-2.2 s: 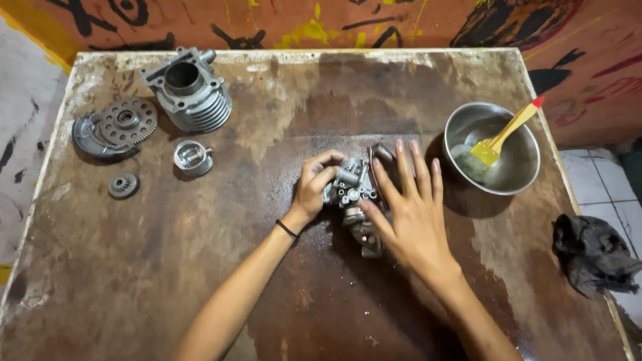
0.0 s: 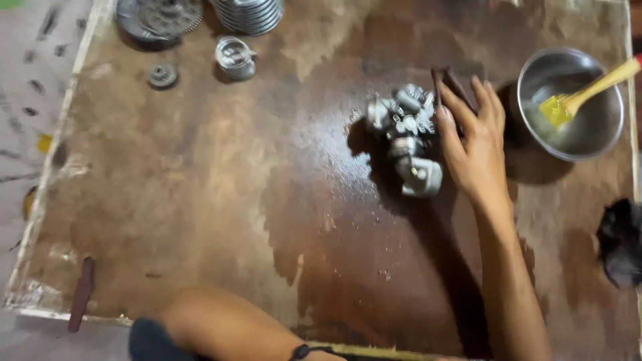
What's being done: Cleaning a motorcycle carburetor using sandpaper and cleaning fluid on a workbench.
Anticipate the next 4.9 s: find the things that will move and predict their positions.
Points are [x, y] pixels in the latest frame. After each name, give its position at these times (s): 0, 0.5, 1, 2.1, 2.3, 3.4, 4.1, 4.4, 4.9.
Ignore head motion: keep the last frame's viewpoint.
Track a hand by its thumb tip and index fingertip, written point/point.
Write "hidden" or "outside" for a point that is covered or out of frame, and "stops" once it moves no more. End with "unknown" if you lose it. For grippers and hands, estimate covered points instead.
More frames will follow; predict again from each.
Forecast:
silver metal carburetor: [405, 132] [405, 132] [405, 132] [438, 112] [441, 108] [443, 109] [440, 109] [442, 110] [444, 104]
folded dark brown sandpaper: [447, 92] [469, 101] [466, 118] [470, 104] [467, 111] [469, 101] [467, 100] [467, 99] [471, 97]
right hand: [442, 118]/[444, 93] [466, 130]/[468, 106] [456, 141]/[460, 113] [435, 136]/[467, 100] [434, 139]/[463, 106] [450, 121]/[463, 103] [452, 121]/[460, 106] [462, 120]/[465, 98] [462, 116]/[465, 94]

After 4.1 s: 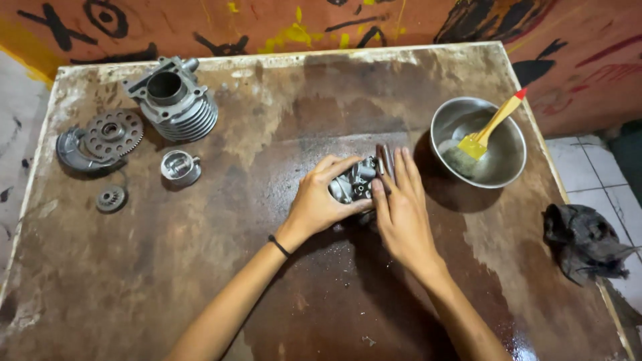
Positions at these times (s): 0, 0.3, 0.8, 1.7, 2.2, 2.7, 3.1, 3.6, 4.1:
folded dark brown sandpaper: [385, 163] [386, 162] [387, 161] [388, 165] [389, 169] [398, 162] [397, 169] [400, 173] [391, 164]
right hand: [378, 185]/[382, 167] [386, 181]/[384, 160] [385, 179]/[382, 158] [391, 172]/[389, 156] [390, 168]/[393, 167] [387, 154]/[403, 169] [387, 163]/[395, 162] [398, 195]/[395, 177] [392, 201]/[386, 169]

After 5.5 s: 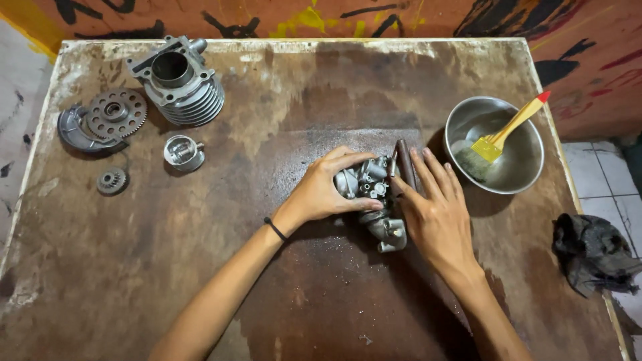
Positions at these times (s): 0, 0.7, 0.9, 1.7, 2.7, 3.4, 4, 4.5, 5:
folded dark brown sandpaper: [403, 165] [404, 167] [404, 171] [416, 170] [408, 169] [402, 172] [409, 178] stops
right hand: [404, 202]/[395, 173] [403, 204]/[394, 178] [403, 205]/[395, 179] [417, 199]/[413, 169] [406, 205]/[400, 173] [399, 206]/[397, 175] [396, 203]/[403, 177] [415, 202]/[405, 179] [415, 206]/[402, 182]

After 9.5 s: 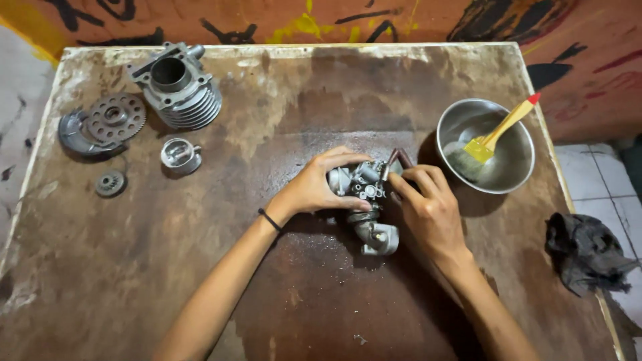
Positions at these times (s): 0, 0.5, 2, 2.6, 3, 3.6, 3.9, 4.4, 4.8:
silver metal carburetor: [362, 199] [361, 198] [357, 185] stops
folded dark brown sandpaper: [398, 165] [394, 171] [381, 186] [377, 189] [376, 191] [387, 172] [389, 167] [385, 164] [383, 173]
left hand: [366, 209]/[372, 162] [366, 207]/[372, 159] [360, 213]/[368, 158] [363, 214]/[366, 157] [361, 209]/[366, 158] [366, 205]/[363, 157] [363, 204]/[360, 156] stops
right hand: [404, 194]/[392, 174] [395, 200]/[388, 183] [380, 216]/[366, 193] [387, 211]/[371, 189] [381, 215]/[365, 196] [389, 202]/[374, 182] [390, 203]/[372, 183] [391, 197]/[374, 178] [385, 200]/[371, 179]

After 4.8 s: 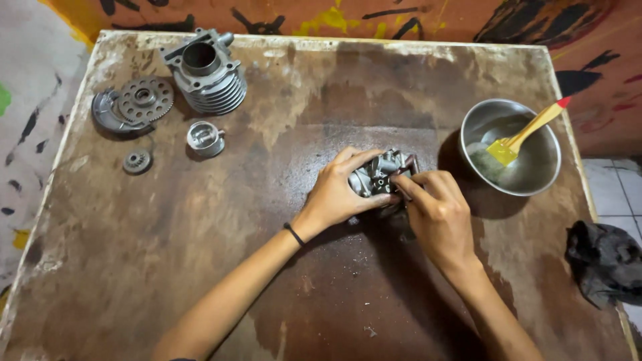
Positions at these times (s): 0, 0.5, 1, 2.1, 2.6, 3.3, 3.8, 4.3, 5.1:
silver metal carburetor: [378, 183] [380, 181] [377, 182] [372, 173] [369, 173] [370, 172] [367, 172] [371, 168] [368, 167]
folded dark brown sandpaper: [409, 168] [411, 162] [408, 160] [404, 143] [406, 144] [393, 134] [394, 134] [410, 145] [403, 133]
left hand: [388, 198]/[381, 149] [389, 198]/[382, 149] [393, 198]/[378, 148] [389, 196]/[375, 144] [383, 197]/[372, 149] stops
right hand: [409, 196]/[397, 174] [412, 194]/[399, 176] [413, 190]/[399, 171] [403, 185]/[396, 155] [395, 185]/[391, 156] [394, 173]/[389, 144] [392, 184]/[384, 148] [400, 189]/[397, 153] [397, 179]/[391, 144]

